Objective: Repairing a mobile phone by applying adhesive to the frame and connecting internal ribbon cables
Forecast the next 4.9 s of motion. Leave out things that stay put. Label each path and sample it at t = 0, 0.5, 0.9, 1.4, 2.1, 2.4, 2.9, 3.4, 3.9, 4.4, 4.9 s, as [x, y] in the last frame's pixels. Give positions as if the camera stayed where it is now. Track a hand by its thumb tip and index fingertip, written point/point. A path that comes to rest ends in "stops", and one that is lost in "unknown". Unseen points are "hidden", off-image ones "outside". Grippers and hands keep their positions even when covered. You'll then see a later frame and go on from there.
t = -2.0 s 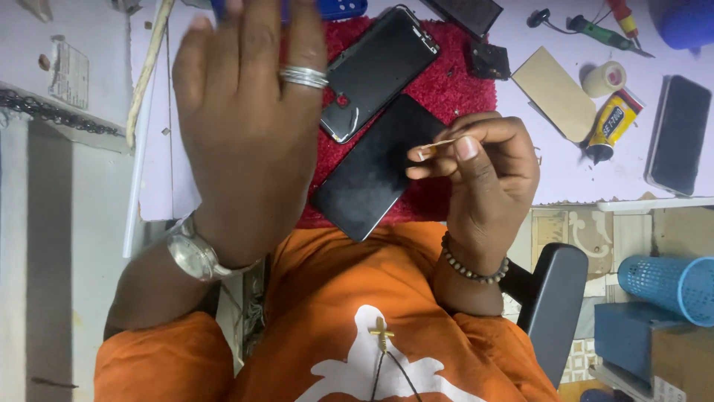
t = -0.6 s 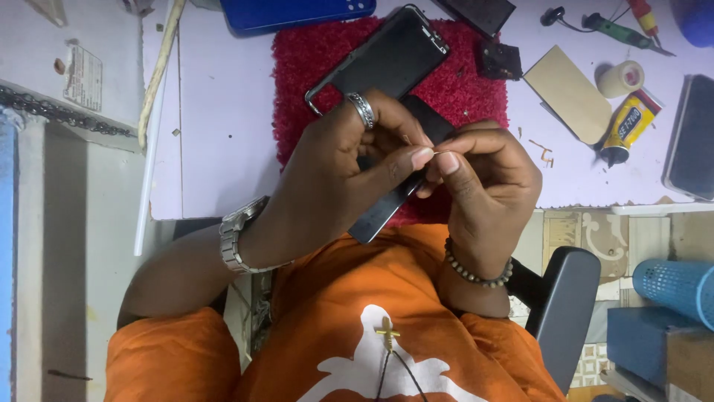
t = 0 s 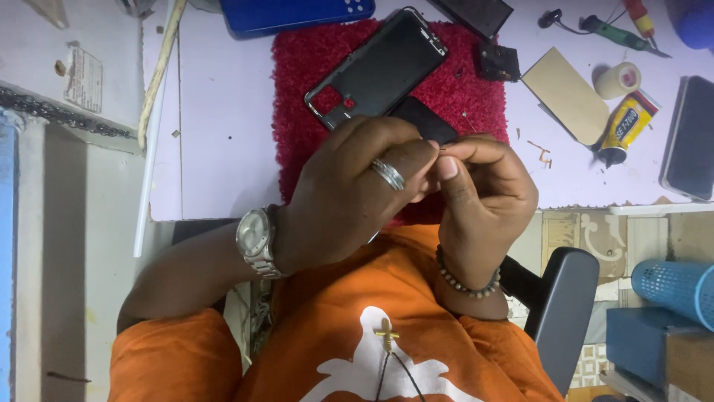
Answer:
left hand: [422, 161]/[430, 145] [425, 195]/[447, 171] [434, 195]/[446, 169] [429, 194]/[443, 170] [433, 199]/[444, 171] [435, 195]/[447, 173] [422, 205]/[445, 194] [424, 215]/[449, 194] [426, 218]/[445, 199] stops
right hand: [445, 156]/[446, 156] [453, 163]/[456, 164] [456, 167]/[455, 165] [454, 171]/[456, 168] [455, 177]/[456, 174] [456, 179]/[455, 175] [462, 191]/[454, 187] [465, 193]/[455, 189] [461, 196]/[453, 192] [460, 196]/[455, 193] [462, 200]/[454, 199]

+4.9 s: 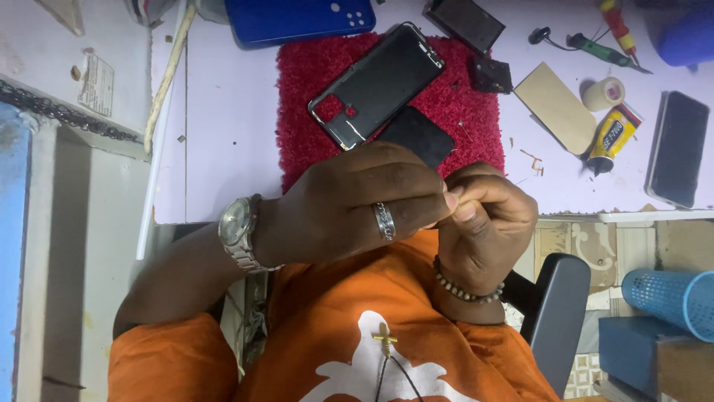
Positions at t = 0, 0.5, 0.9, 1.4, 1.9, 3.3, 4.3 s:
left hand: [431, 220]/[447, 202] [435, 219]/[449, 204] [437, 212]/[451, 200] [428, 158]/[430, 167] [424, 144]/[422, 151] [433, 152]/[426, 151] [432, 156]/[431, 148]
right hand: [461, 203]/[453, 202] [461, 205]/[453, 202] [461, 205]/[452, 202] [439, 167]/[446, 163] [445, 146]/[451, 146] [451, 150]/[454, 151] [453, 147]/[454, 151]

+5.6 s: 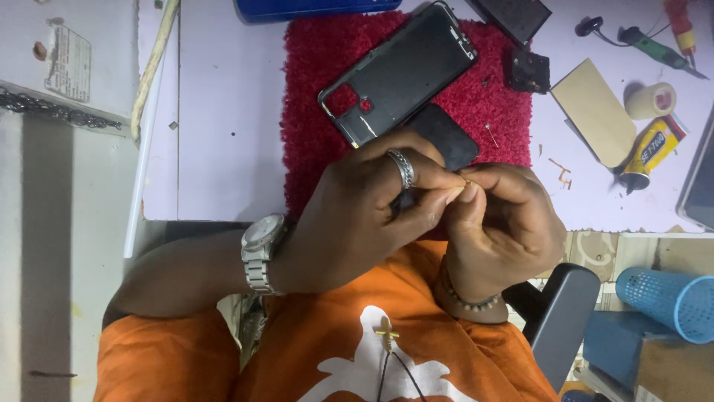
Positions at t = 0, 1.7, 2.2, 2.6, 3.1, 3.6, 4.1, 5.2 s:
gold flex ribbon cable: [466, 180] [300, 148] [294, 155] stops
opened black smartphone: [442, 136] [442, 136] [406, 182] [408, 215] [408, 254] [401, 215] [394, 184] [401, 203]
yellow and silver glue tube: [653, 148] hidden [642, 203] [631, 217] [588, 173] [573, 151] [555, 156] [550, 138]
green phone circuit board: hidden hidden hidden hidden [436, 205] [421, 172] [413, 151] [443, 158]
left hand: [454, 193]/[450, 179] [319, 150]/[288, 132] [392, 232]/[380, 171] [370, 279]/[373, 179] [355, 279]/[427, 260] [377, 252]/[363, 205] [387, 222]/[353, 182] [438, 130]/[436, 144]
right hand: [476, 173]/[473, 177] [650, 200]/[636, 210] [672, 234]/[669, 187] [617, 159]/[634, 191] [607, 199]/[596, 166] [556, 172]/[524, 172] [535, 184]/[533, 204] [525, 161]/[502, 150]

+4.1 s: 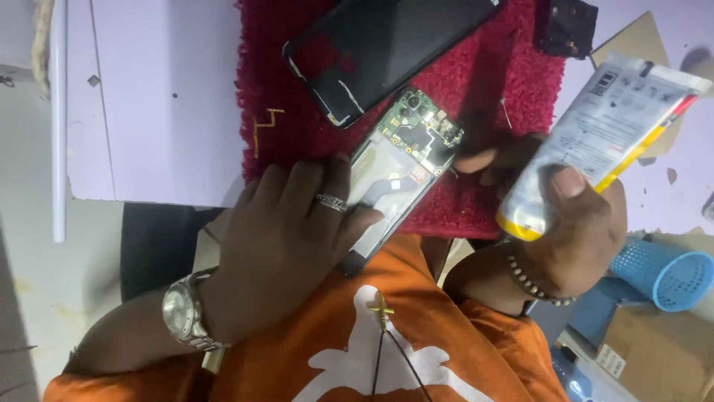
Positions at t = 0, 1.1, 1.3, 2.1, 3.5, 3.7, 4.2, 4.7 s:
opened black smartphone: [393, 179] [395, 212] [391, 209] [382, 235] [382, 235] [382, 235] [382, 235] [435, 142]
yellow and silver glue tube: [597, 140] [605, 124] [628, 117] outside [563, 27] [567, 39] [582, 17] [610, 2]
green phone circuit board: [422, 128] [460, 144] hidden hidden hidden [476, 138] hidden hidden
left hand: [381, 215]/[342, 164] [459, 108]/[455, 129] [447, 106]/[463, 126] [461, 112]/[487, 117] [505, 125]/[508, 143] [468, 135]/[517, 143] [461, 95]/[448, 115] [471, 167]/[455, 181]
right hand: [566, 174]/[555, 194] [565, 154]/[534, 132] [583, 147]/[536, 136] outside/[641, 120] [583, 75]/[603, 40] outside outside/[598, 13] outside/[584, 35]

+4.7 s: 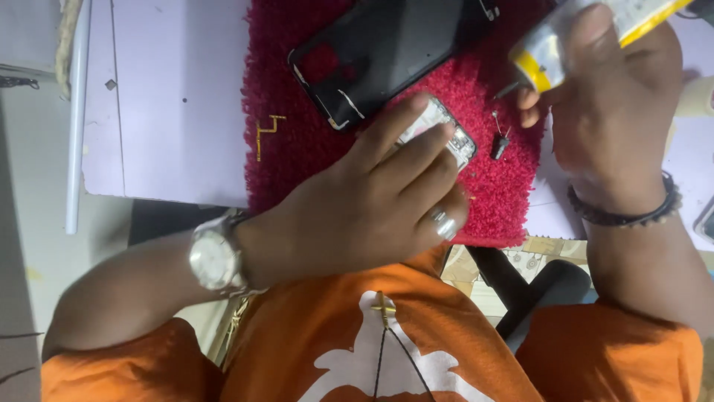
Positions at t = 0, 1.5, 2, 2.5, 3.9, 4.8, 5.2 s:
opened black smartphone: [418, 156] [393, 183] stops
yellow and silver glue tube: [586, 31] [515, 66] [517, 66] [520, 70] [518, 83] stops
left hand: [449, 181]/[435, 193] [390, 230]/[402, 210] [389, 227]/[403, 209] [390, 235]/[408, 213] [393, 232]/[410, 214] [399, 229]/[409, 210] [399, 229]/[408, 210]
right hand: outside/[564, 60] [424, 119]/[442, 121] [426, 119]/[438, 120] [426, 118]/[440, 115] [427, 119]/[440, 113] [429, 119]/[438, 115] [428, 119]/[434, 117]

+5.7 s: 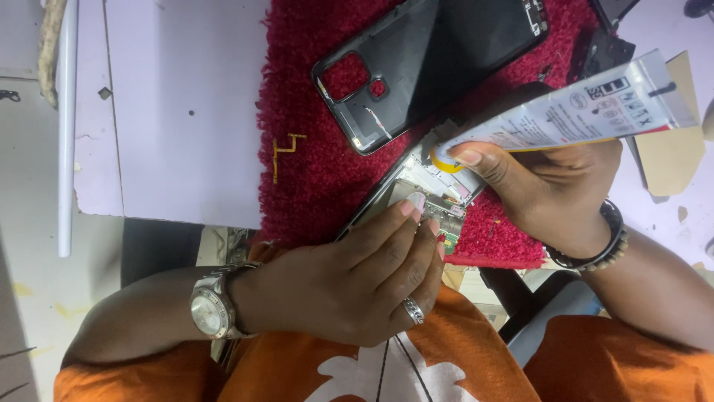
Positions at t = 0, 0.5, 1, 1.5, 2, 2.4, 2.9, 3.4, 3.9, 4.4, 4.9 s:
gold flex ribbon cable: [284, 151] [284, 151] [284, 151] [284, 151] [277, 157] [277, 171] [339, 170] [401, 168] stops
yellow and silver glue tube: [567, 116] [599, 85] [663, 58] [655, 87] [650, 104] [660, 104] [644, 108] stops
left hand: [434, 262]/[440, 248] [432, 265]/[441, 250] [421, 267]/[441, 254] [248, 165]/[216, 172] [267, 183]/[240, 191] [252, 190]/[236, 210] [359, 232]/[339, 235] [361, 170]/[335, 201] [368, 171]/[339, 199] [364, 173]/[339, 206] [370, 168]/[343, 196]
right hand: [461, 146]/[468, 143] [517, 132]/[526, 122] [628, 60]/[626, 56] unknown

